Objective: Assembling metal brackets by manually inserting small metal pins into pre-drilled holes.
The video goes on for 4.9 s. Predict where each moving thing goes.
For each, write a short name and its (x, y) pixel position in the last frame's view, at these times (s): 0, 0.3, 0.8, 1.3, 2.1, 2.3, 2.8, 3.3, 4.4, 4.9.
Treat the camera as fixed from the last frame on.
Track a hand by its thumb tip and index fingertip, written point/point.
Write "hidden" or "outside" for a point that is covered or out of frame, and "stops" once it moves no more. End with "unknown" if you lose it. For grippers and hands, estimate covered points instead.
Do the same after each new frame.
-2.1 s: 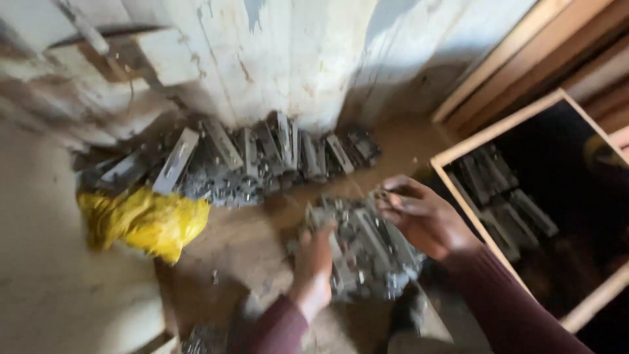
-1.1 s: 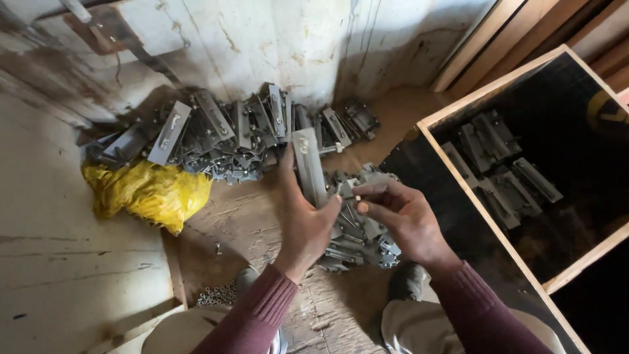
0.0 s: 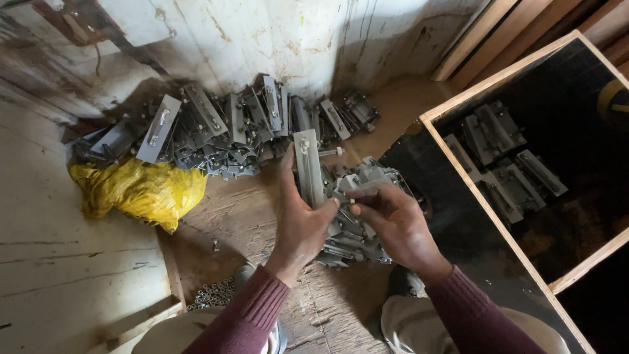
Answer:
grey metal bracket with bolts: (310, 172) (318, 175) (314, 176) (312, 176) (318, 182) (312, 182) (316, 182) (312, 182) (317, 183) (318, 185)
left hand: (337, 204)/(290, 143) (342, 208)/(295, 148) (345, 209)/(299, 151) (346, 210)/(301, 154) (353, 214)/(310, 161) (352, 213)/(310, 162) (352, 215)/(313, 164) (342, 218)/(311, 165) (350, 217)/(319, 167) (347, 217)/(316, 168)
right hand: (350, 207)/(347, 191) (360, 193)/(353, 228) (354, 197)/(359, 220) (342, 207)/(344, 216) (354, 205)/(361, 226) (341, 213)/(349, 213) (352, 211)/(362, 225) (350, 218)/(356, 205) (351, 213)/(361, 223) (337, 228)/(346, 209)

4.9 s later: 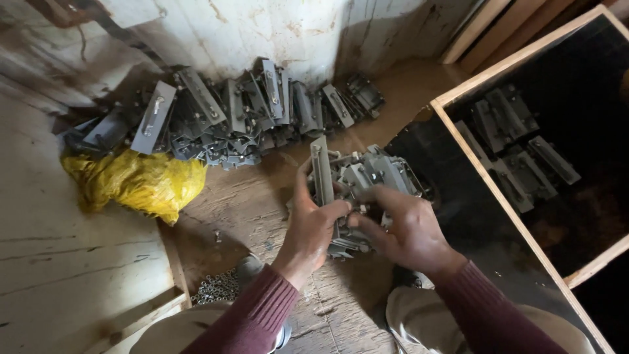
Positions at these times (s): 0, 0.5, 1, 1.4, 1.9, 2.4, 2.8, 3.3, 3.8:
grey metal bracket with bolts: (322, 178) (297, 190) (263, 229) (278, 235) (292, 241) (283, 231) stops
grey metal bracket with bolts: (152, 117) (152, 117) (152, 117) (152, 117) (152, 117) (152, 117) (152, 117) (151, 112) (141, 122)
left hand: (353, 210)/(318, 158) (324, 194)/(289, 169) (278, 224)/(254, 231) (314, 244)/(288, 225) (287, 226)/(287, 224) (283, 233)/(281, 215) (237, 188)/(235, 192) (149, 123)/(141, 107) (118, 107)/(131, 93)
right hand: (342, 222)/(351, 202) (366, 189)/(368, 199) (354, 195)/(355, 202) (340, 204)/(343, 213) (331, 215)/(341, 222) (332, 212)/(336, 216) (328, 211)/(335, 215) (328, 218)/(329, 217) (322, 221)/(324, 223)

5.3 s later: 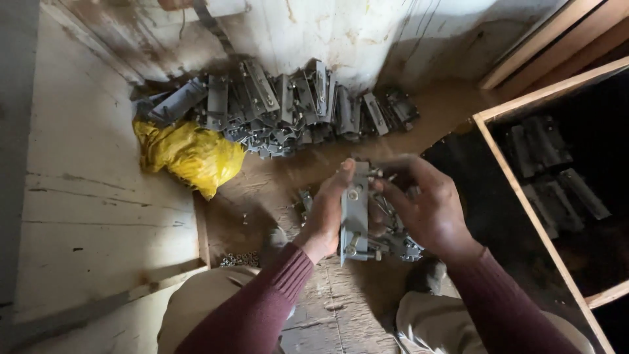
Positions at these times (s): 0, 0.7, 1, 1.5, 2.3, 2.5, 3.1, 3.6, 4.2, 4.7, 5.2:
grey metal bracket with bolts: (355, 211) (391, 225) (388, 228) (367, 203) (388, 227) (390, 230) (396, 228) (380, 205) (388, 206) stops
left hand: (348, 170)/(363, 172) (394, 176)/(400, 216) (395, 191)/(397, 220) (339, 159)/(367, 189) (400, 184)/(396, 216) (416, 183)/(402, 209) (401, 185)/(406, 216) (403, 193)/(360, 182) (398, 204)/(380, 198) (396, 203)/(380, 190) (400, 207)/(382, 196)
right hand: (368, 184)/(379, 169) (409, 193)/(405, 222) (394, 210)/(400, 202) (406, 300)/(377, 266) (396, 201)/(395, 208) (401, 204)/(398, 220) (398, 209)/(399, 210) (392, 213)/(402, 199) (408, 203)/(402, 225) (389, 208)/(390, 210) (408, 197)/(389, 213)

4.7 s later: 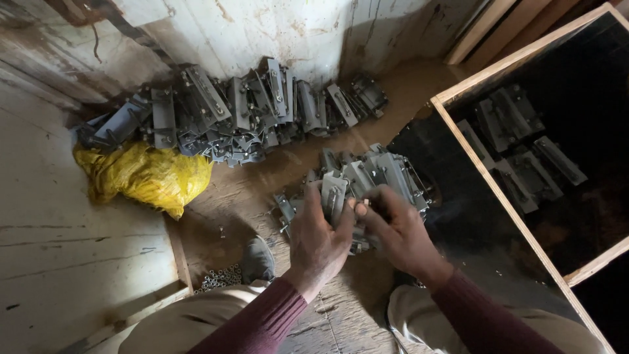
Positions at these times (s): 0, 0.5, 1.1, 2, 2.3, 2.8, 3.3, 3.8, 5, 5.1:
grey metal bracket with bolts: (332, 211) (336, 212) (310, 208) (306, 208) (310, 209) (315, 214) stops
left hand: (354, 202)/(337, 190) (359, 205)/(341, 195) (333, 184)/(318, 186) (315, 179)/(311, 186) (322, 185)/(316, 198) (325, 186)/(326, 192) (312, 175)/(321, 188) (312, 176)/(322, 189) (307, 179)/(325, 189) (306, 180)/(326, 185)
right hand: (348, 209)/(352, 209) (365, 194)/(352, 212) (349, 225)/(357, 239) (342, 245)/(345, 217) (345, 233)/(349, 227) (347, 224)/(357, 250) (346, 224)/(356, 255) (349, 221)/(353, 253) (348, 239)/(353, 256) (345, 243)/(338, 241)

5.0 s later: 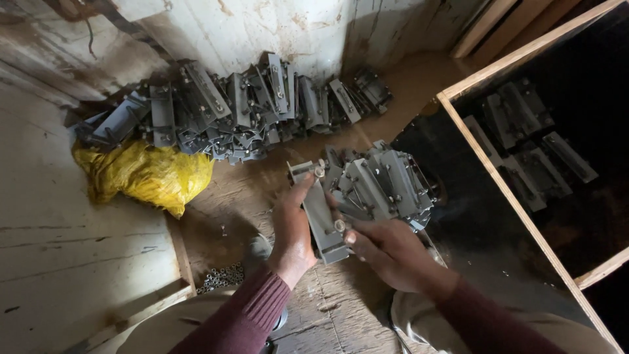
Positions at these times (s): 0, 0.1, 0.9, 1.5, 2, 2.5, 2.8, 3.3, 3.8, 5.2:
grey metal bracket with bolts: (318, 211) (320, 212) (349, 242) (349, 242) (331, 222) (309, 209) (305, 203) (293, 204) (290, 243) (292, 226)
left hand: (308, 178)/(326, 188) (307, 179)/(328, 184) (364, 203)/(373, 219) (361, 204)/(366, 212) (354, 207)/(340, 201) (323, 187)/(321, 194) (332, 180)/(315, 182) (286, 173)/(308, 168) (288, 206)/(291, 210) (298, 228)/(287, 225)
right hand: (350, 239)/(355, 257) (347, 244)/(340, 241) (368, 199)/(373, 198) (381, 193)/(375, 218) (362, 211)/(366, 203) (346, 247)/(342, 216) (357, 217)/(357, 233) (356, 201)/(363, 220) (358, 206)/(361, 224) (342, 219)/(345, 223)

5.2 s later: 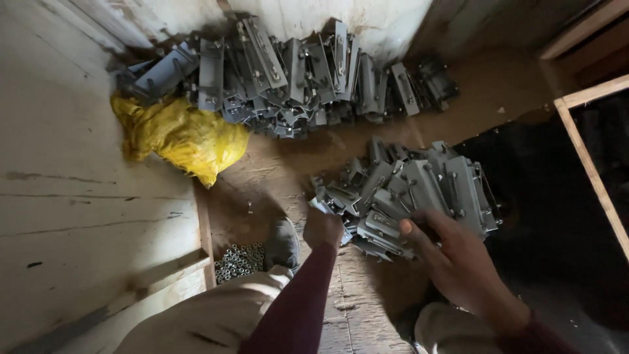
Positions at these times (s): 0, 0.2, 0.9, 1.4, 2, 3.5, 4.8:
grey metal bracket with bolts: (265, 54) (265, 54) (258, 45) (249, 14) (372, 184) (405, 240) (380, 222)
left hand: (329, 219)/(318, 213) (323, 193)/(304, 177) (276, 45)/(267, 32) (271, 22)/(243, 11) (401, 166)/(392, 140) (408, 184)/(414, 202) (374, 167)/(384, 183)
right hand: (405, 228)/(402, 231) (405, 227)/(404, 235) (399, 240)/(399, 240) (381, 236)/(383, 237) (430, 231)/(413, 220) (446, 223)/(439, 236) (426, 238)/(422, 252)

